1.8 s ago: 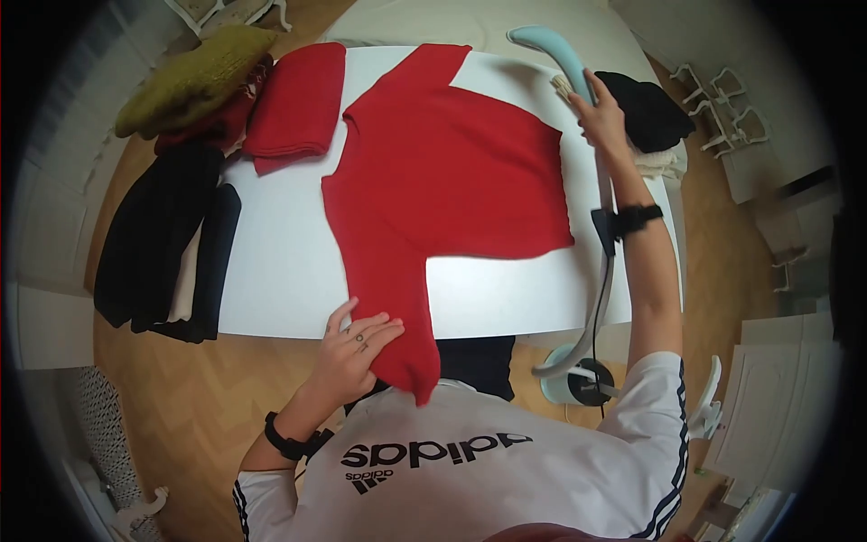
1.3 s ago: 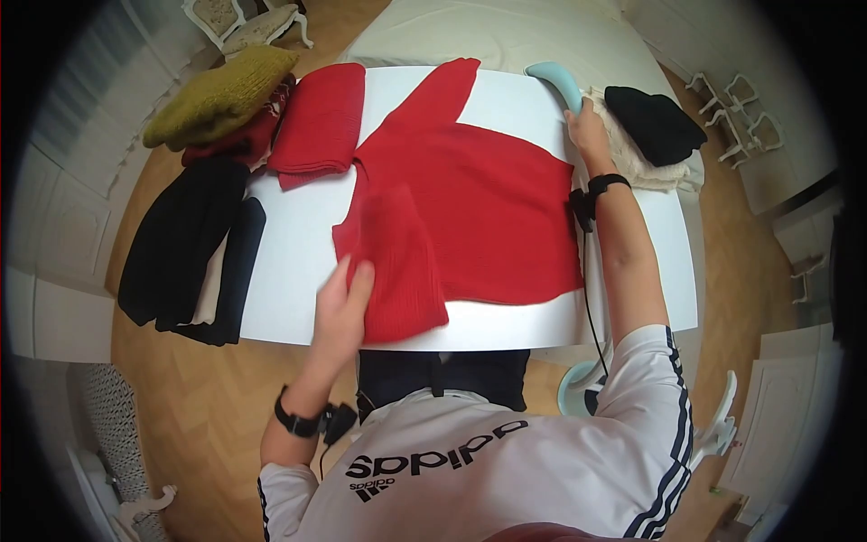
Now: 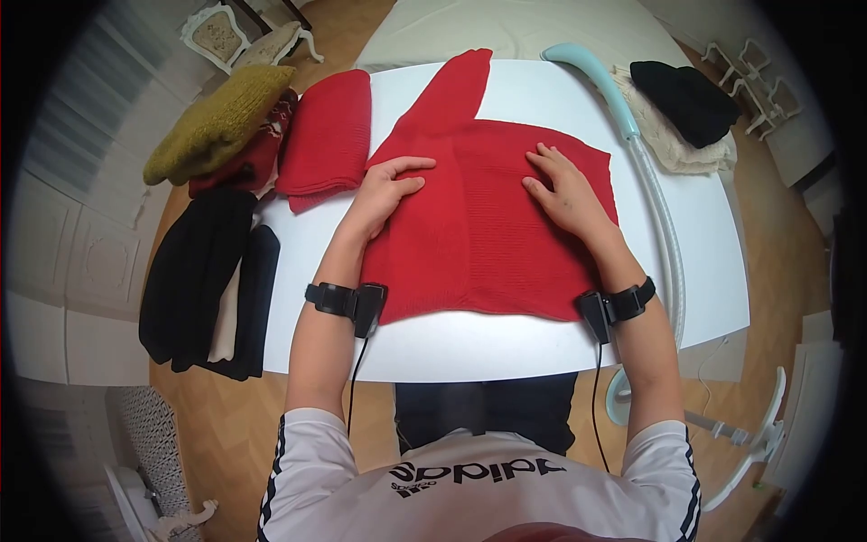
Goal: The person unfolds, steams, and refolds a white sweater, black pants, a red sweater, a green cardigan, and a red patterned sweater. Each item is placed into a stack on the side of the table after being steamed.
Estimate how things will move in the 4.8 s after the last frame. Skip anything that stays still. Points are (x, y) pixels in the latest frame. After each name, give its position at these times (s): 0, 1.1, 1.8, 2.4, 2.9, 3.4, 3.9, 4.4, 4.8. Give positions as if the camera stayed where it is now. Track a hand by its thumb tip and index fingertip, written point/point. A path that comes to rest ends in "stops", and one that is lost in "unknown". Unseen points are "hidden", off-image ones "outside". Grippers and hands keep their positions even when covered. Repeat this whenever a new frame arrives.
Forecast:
red knit sweater: (481, 224) (473, 214) (485, 216) (488, 223) (501, 222) (496, 216) (399, 223) (440, 224) (425, 220)
left hand: (422, 180)/(432, 161) (437, 96)/(418, 86) (430, 92)/(451, 64) (470, 175)/(468, 145) (473, 171)/(457, 131) (450, 151)/(452, 132) (337, 90)/(358, 88) (443, 190)/(451, 151) (439, 163)/(444, 141)
right hand: (527, 182)/(532, 154) (527, 182)/(533, 154) (526, 183)/(533, 153) (527, 183)/(533, 153) (588, 166)/(609, 148) (594, 176)/(589, 179) (388, 211)/(398, 159) (454, 320)/(441, 265) (433, 229)/(435, 221)

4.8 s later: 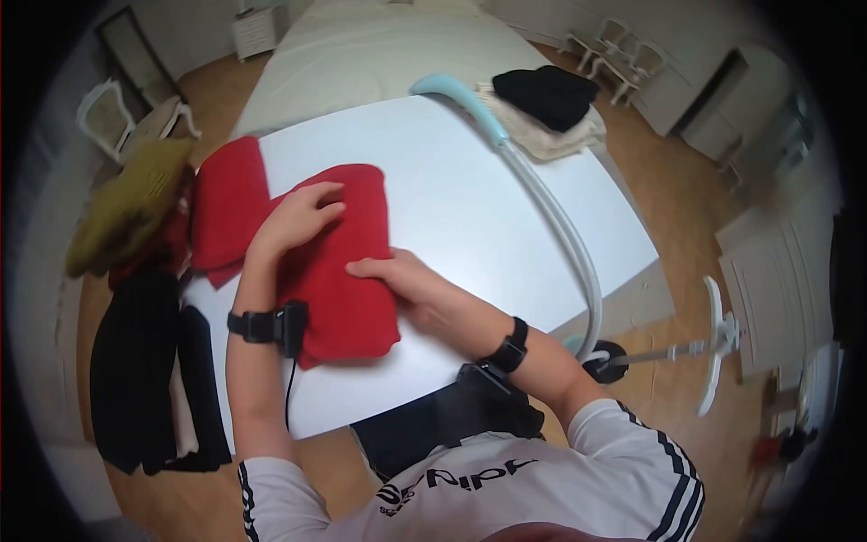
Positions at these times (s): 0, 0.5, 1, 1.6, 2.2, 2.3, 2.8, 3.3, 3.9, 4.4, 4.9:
red knit sweater: (339, 264) (585, 181) (613, 215) (600, 211) stops
red ribbed sweater: (229, 206) (229, 206) (229, 206) (229, 206) (229, 206) (229, 206) (229, 206) (229, 206) (244, 205) (318, 223) (314, 231)
left hand: (341, 207)/(340, 187) (355, 199)/(353, 188) (352, 206)/(349, 194) (345, 208)/(344, 199) (410, 216)/(377, 231) (436, 299)/(359, 325) (299, 330)/(269, 361) (314, 197)/(286, 231) (288, 231)/(267, 214) (360, 318)/(342, 246) (290, 286)/(304, 257)
right hand: (354, 264)/(350, 260) (629, 159)/(614, 159) (639, 224)/(632, 216) (625, 216)/(620, 210) (572, 250)/(561, 227) (539, 273)/(526, 253) (520, 275)/(508, 258) (520, 274)/(509, 258) (524, 273)/(515, 257) (523, 273)/(516, 256) (466, 297)/(457, 267)

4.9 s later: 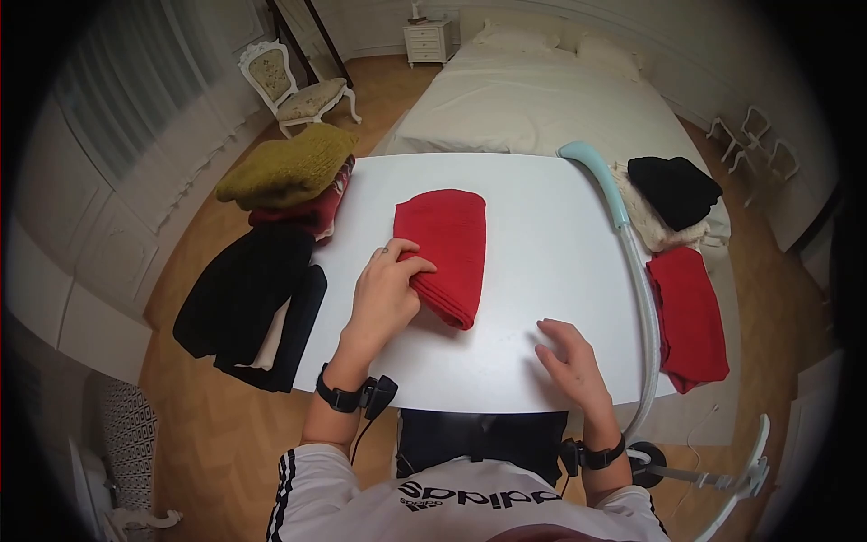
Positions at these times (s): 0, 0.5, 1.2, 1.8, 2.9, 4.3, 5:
red ribbed sweater: (443, 253) (478, 269) (481, 282) (486, 299) (497, 292) (481, 288) (481, 288)
light blue garment steamer wand: (601, 173) (601, 173) (601, 173) (601, 173) (601, 173) (575, 130) (473, 176)
left hand: (410, 287)/(429, 271) (520, 331)/(540, 297) (474, 351)/(463, 324) (392, 134)/(398, 123) (425, 323)/(447, 343) (446, 229)/(431, 214) (415, 226)/(420, 221)
right hand: (540, 350)/(544, 323) (542, 301)/(528, 296) (530, 293)/(528, 271) (583, 251)/(586, 246) (525, 326)/(525, 295) (590, 185)/(607, 181) (488, 226)/(496, 189)

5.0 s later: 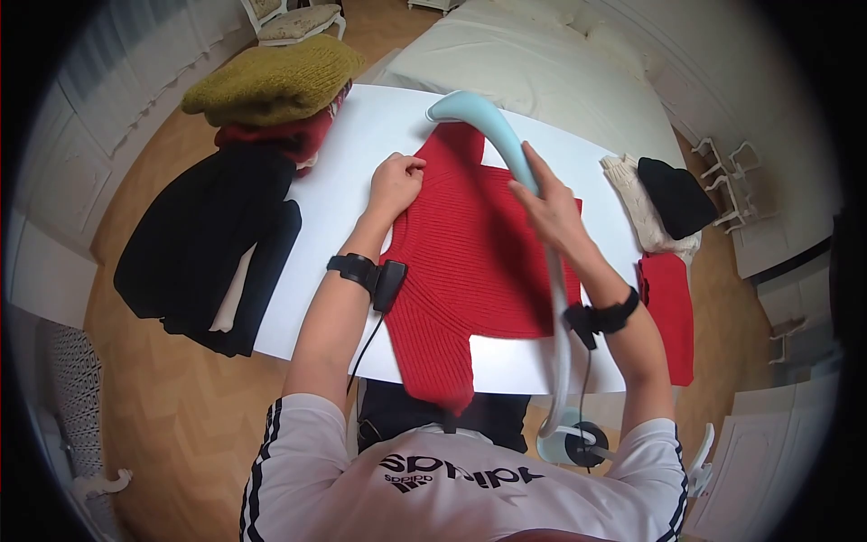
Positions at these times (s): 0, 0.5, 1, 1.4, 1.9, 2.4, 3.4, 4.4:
red ribbed sweater: (474, 253) (474, 253) (474, 253) (480, 253) (490, 204) (496, 202) (505, 254) (472, 242)
light blue garment steamer wand: (496, 130) (605, 231) (537, 318) (599, 325) (512, 306) (556, 305) (608, 155) (602, 152)
left hand: (416, 171)/(423, 165) (410, 171)/(416, 165) (411, 172)/(417, 166) (448, 259)/(457, 213) (456, 206)/(460, 165) (442, 222)/(447, 186) (470, 341)/(467, 321) (424, 154)/(397, 136)
right hand: (516, 190)/(528, 153) (635, 309)/(644, 263) (604, 391)/(603, 345) (628, 422)/(647, 379) (569, 398)/(578, 349) (607, 395)/(621, 347) (605, 186)/(621, 182) (599, 188)/(615, 183)

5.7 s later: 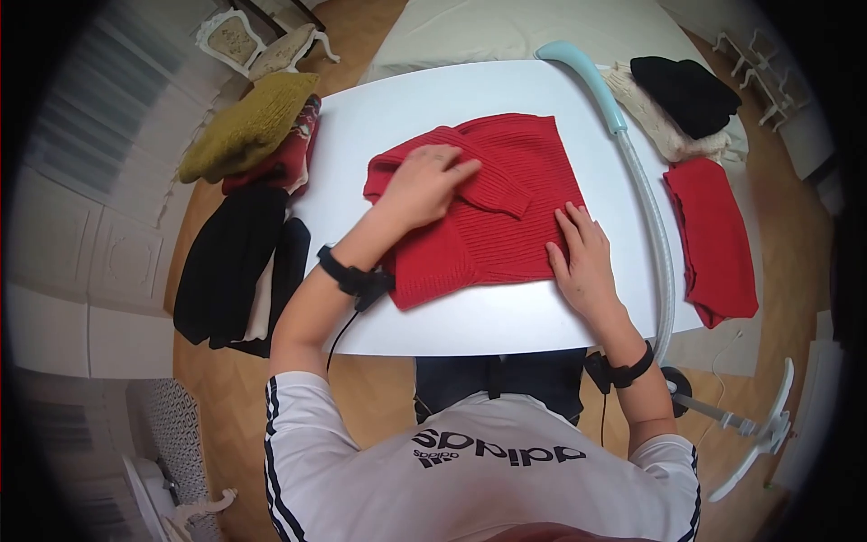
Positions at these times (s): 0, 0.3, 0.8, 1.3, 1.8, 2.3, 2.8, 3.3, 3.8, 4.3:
red ribbed sweater: (474, 207) (477, 208) (446, 216) (380, 233) (448, 218) (800, 264) (741, 231) (694, 244) stops
olive green cardigan: (248, 127) (248, 127) (248, 127) (248, 127) (248, 127) (248, 127) (248, 127) (248, 127) (245, 128) (299, 45)
left hand: (451, 187)/(469, 167) (410, 145)/(430, 135) (433, 254)/(441, 222) (436, 289)/(439, 255) (425, 280)/(409, 252) (441, 285)/(444, 272) (432, 284)/(437, 278) (351, 228)/(345, 208) (270, 127)/(248, 108) (256, 69)/(232, 36)
right hand: (553, 246)/(562, 212) (553, 246)/(562, 213) (560, 211)/(587, 186) (378, 217)/(384, 189) (443, 235)/(451, 226) (729, 205)/(712, 174) (751, 246)/(751, 235) (653, 246)/(652, 228) (549, 262)/(542, 250) (546, 263)/(539, 251)

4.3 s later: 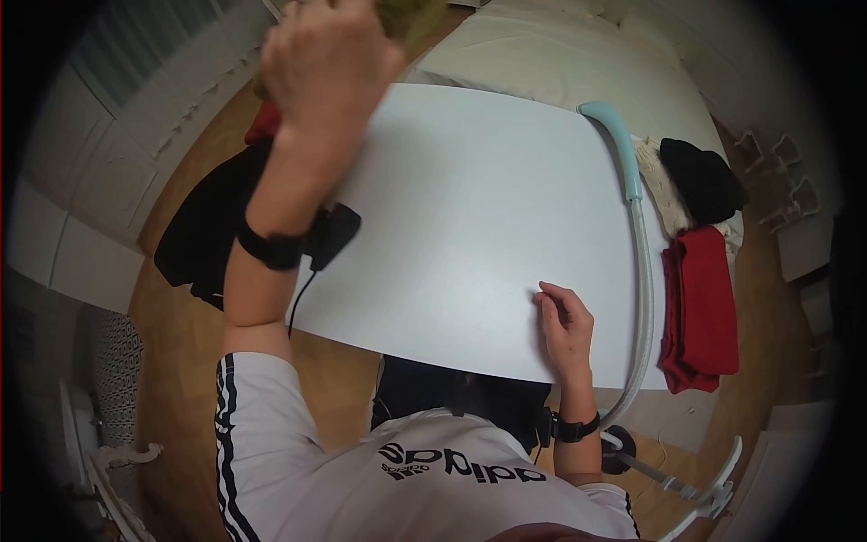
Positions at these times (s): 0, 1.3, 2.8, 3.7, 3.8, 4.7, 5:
olive green cardigan: (393, 24) (507, 235) (496, 282) (489, 270) stops
left hand: (365, 27)/outside (471, 268)/(454, 225) (449, 257)/(450, 224) (316, 153)/(307, 135) (323, 158)/(317, 125) (285, 160)/(287, 148) (379, 193)/(377, 177)
right hand: (547, 299)/(543, 287) (584, 295)/(558, 289) (578, 301)/(581, 268) (700, 243)/(707, 242) (695, 245)/(714, 244) (623, 184)/(638, 175) (620, 172)/(636, 172)

